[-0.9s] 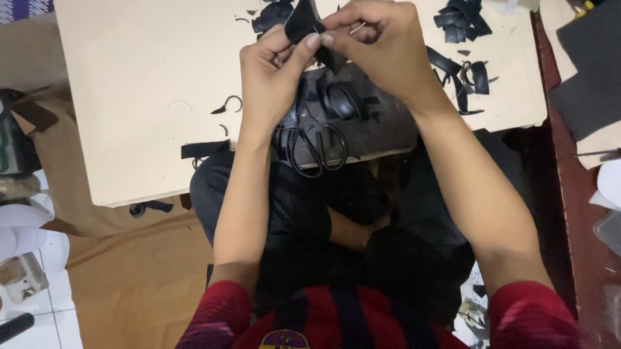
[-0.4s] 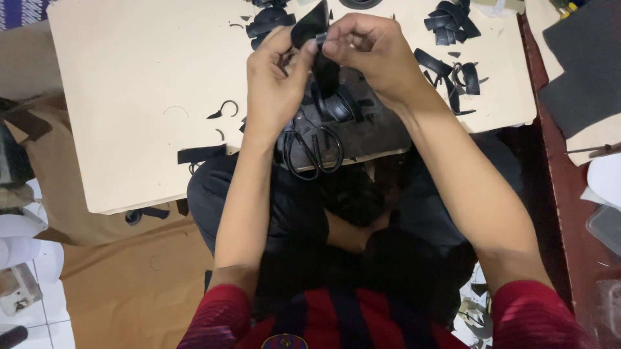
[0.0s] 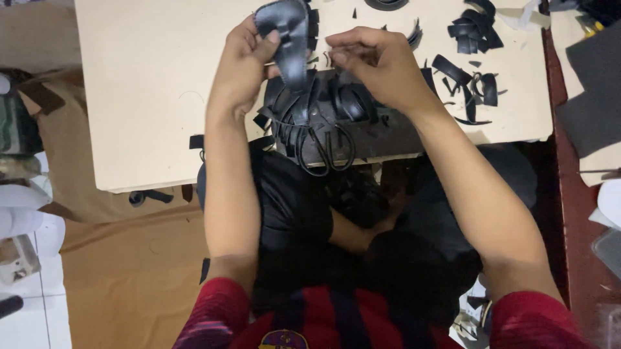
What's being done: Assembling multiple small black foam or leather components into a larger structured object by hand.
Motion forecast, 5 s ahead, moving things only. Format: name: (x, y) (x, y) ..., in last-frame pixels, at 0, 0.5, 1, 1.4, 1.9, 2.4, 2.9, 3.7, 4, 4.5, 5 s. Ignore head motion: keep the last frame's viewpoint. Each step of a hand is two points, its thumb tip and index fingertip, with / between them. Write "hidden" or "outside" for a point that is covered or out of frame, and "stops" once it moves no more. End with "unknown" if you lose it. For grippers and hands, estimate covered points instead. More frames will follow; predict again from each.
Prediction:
black tapered leather piece: (287, 39) (249, 85) (232, 100) stops
black tapered leather piece: hidden (281, 79) (278, 46) (341, 36) (345, 40) (346, 34) (343, 30) (255, 76) (235, 86) stops
black tapered leather piece: hidden hidden hidden hidden hidden hidden hidden (283, 98) (288, 87) (316, 51) (332, 48)
left hand: (282, 34)/(287, 18) (246, 74)/(217, 47) (288, 42)/(285, 47) (337, 39)/(340, 31) (349, 48)/(345, 32) (343, 46)/(337, 33) (337, 40)/(337, 24) (252, 74)/(231, 47) (293, 100)/(279, 89) (310, 51)/(303, 54) (335, 61)/(334, 37)
right hand: (338, 56)/(328, 44) (344, 62)/(341, 52) (356, 59)/(354, 48) (359, 32)/(358, 30) (363, 36)/(378, 21) (366, 34)/(383, 23) (364, 35)/(372, 20) (353, 36)/(352, 30) (344, 46)/(343, 43) (320, 70)/(318, 55) (357, 47)/(355, 50)

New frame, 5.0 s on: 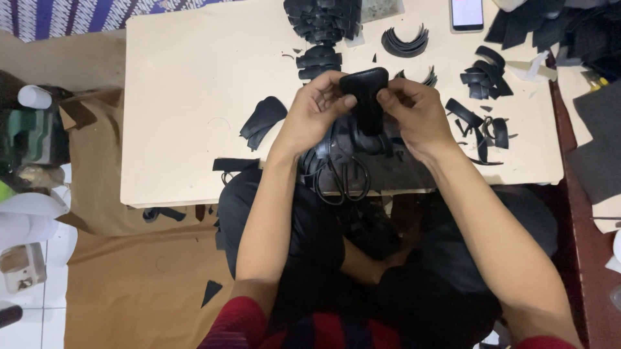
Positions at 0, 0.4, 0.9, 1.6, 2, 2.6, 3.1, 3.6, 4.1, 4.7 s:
black tapered leather piece: (366, 95) (369, 87) (410, 89) (424, 97) (358, 75) (335, 69) (346, 89) (362, 87) stops
left hand: (359, 101)/(359, 81) (359, 99)/(355, 85) (367, 96)/(364, 97) (378, 104)/(381, 105) (334, 79)/(331, 61) (319, 76)/(319, 64) (343, 89)/(346, 80) (364, 94)/(360, 81) (361, 95)/(360, 85) (358, 91)/(364, 86)
right hand: (378, 90)/(376, 91) (377, 89)/(382, 84) (373, 98)/(375, 98) (385, 103)/(390, 106) (423, 90)/(418, 82) (403, 99)/(412, 87) (400, 88)/(405, 90) (390, 84)/(390, 81) (374, 90)/(377, 79) (373, 94)/(368, 94)

